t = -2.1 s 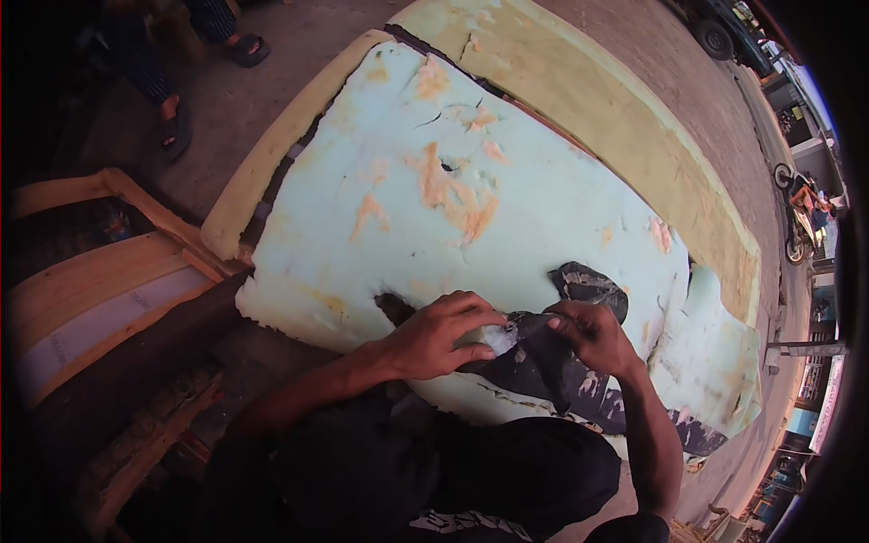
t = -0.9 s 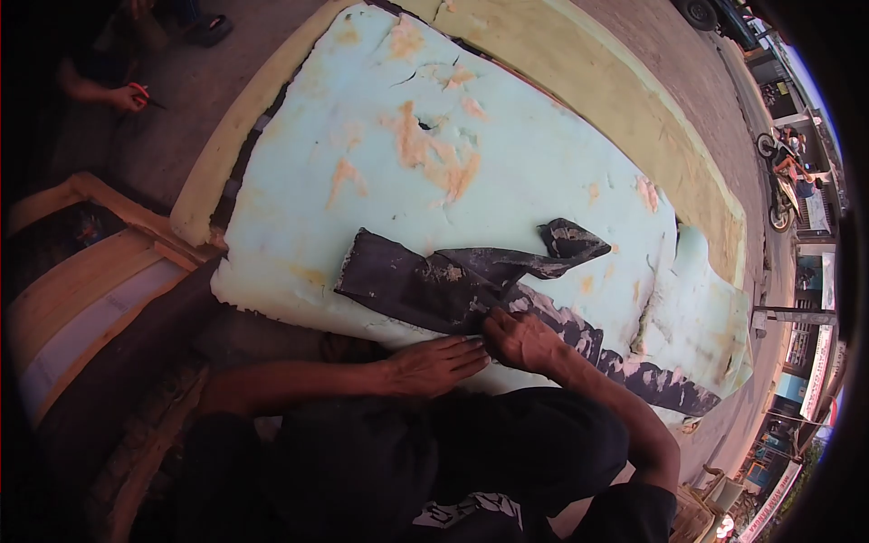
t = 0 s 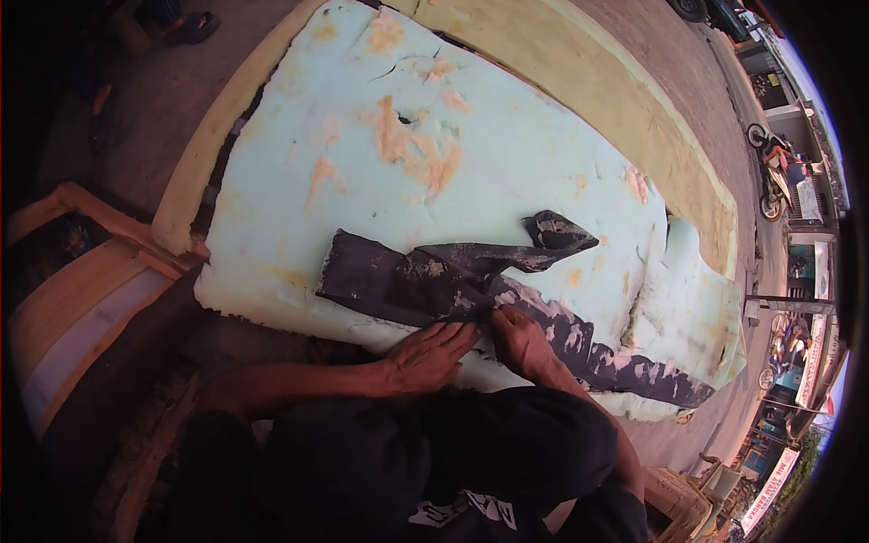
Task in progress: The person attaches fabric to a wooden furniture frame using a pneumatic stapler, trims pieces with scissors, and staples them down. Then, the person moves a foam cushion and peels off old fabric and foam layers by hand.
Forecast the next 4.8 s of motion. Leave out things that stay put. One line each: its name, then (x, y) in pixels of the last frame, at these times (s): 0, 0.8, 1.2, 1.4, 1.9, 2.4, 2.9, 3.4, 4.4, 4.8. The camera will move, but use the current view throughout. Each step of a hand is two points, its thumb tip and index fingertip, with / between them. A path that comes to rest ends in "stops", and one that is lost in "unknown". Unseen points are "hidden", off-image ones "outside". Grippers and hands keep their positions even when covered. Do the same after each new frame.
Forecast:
torn black fabric strip: (455, 281) (459, 286) (459, 279) (460, 280) (461, 281) (464, 285) (477, 287) (464, 284) (476, 289) (477, 284)
left hand: (459, 366)/(475, 333) (473, 366)/(498, 337) (485, 351)/(502, 337) (489, 350)/(503, 335) (515, 345)/(536, 333) (504, 350)/(529, 337) (531, 360)/(551, 339) (530, 358)/(556, 352) (564, 370)/(588, 355) (547, 373)/(559, 365)
right hand: (493, 334)/(492, 319) (521, 335)/(517, 319) (533, 298)/(529, 288) (528, 299)/(528, 291) (550, 338)/(554, 325) (551, 339)/(559, 322) (565, 320)/(568, 316) (579, 341)/(581, 331) (591, 366)/(593, 352) (604, 307)/(606, 304)

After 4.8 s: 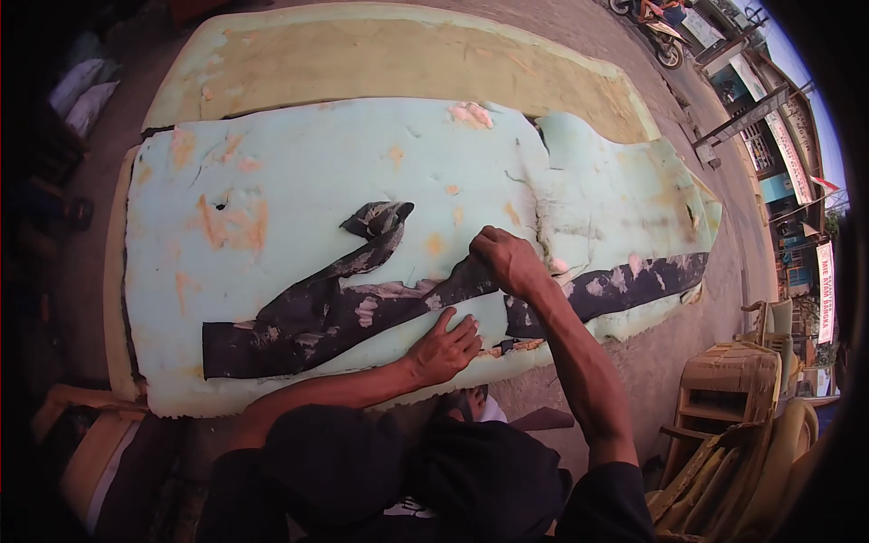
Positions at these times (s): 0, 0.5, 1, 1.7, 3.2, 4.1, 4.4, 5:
torn black fabric strip: (329, 310) (296, 291) (220, 342) (121, 364) (139, 313) (136, 319) (136, 330) (152, 339)
small pale green foam scrap: hidden hidden hidden hidden (164, 284) (190, 285) (199, 286) (212, 276)
left hand: (467, 352)/(477, 336) (406, 315)/(402, 280) (185, 349)/(176, 361) unknown
right hand: (479, 254)/(481, 250) (378, 201)/(372, 182) (359, 309)/(360, 270) (363, 309)/(361, 274) (187, 298)/(180, 273) (214, 309)/(206, 292) (212, 319)/(190, 271) (223, 283)/(222, 269)

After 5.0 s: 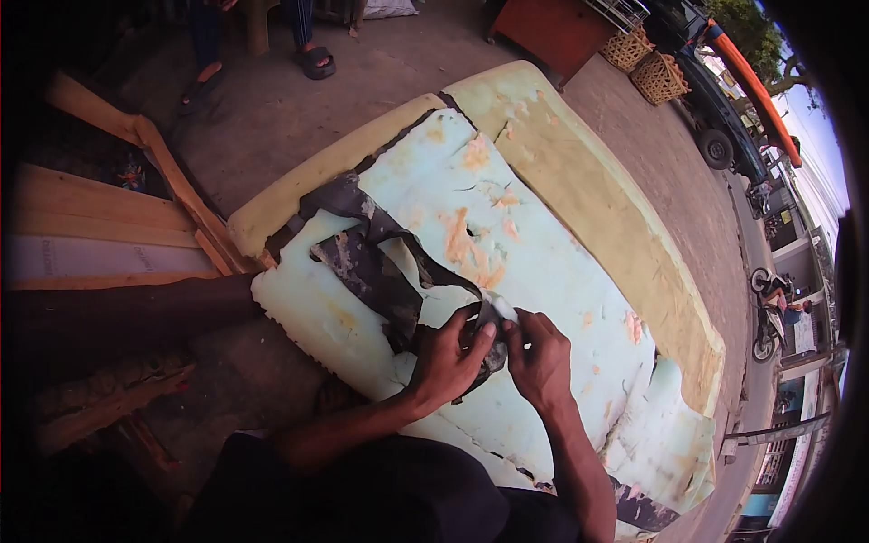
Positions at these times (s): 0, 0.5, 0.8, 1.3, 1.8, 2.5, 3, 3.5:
torn black fabric strip: (407, 288) (412, 290) (430, 293) (432, 287) (438, 287) (329, 320) (294, 324) (235, 457)
small pale green foam scrap: (502, 310) (498, 319) (516, 317) (522, 308) (524, 313) (592, 308) (534, 328) (514, 338)
left hand: (488, 327)/(487, 325) (486, 339)/(476, 352) (496, 351)/(485, 362) (499, 345)/(485, 358) (498, 337)/(481, 353) (237, 406)/(241, 402) (304, 354)/(264, 321) (272, 469)/(272, 461)
right hand: (512, 326)/(513, 314) (499, 335)/(508, 303) (528, 310)/(528, 312) (521, 315)/(524, 308) (514, 321)/(515, 311) (595, 309)/(587, 306) (539, 318)/(528, 316) (511, 330)/(505, 327)

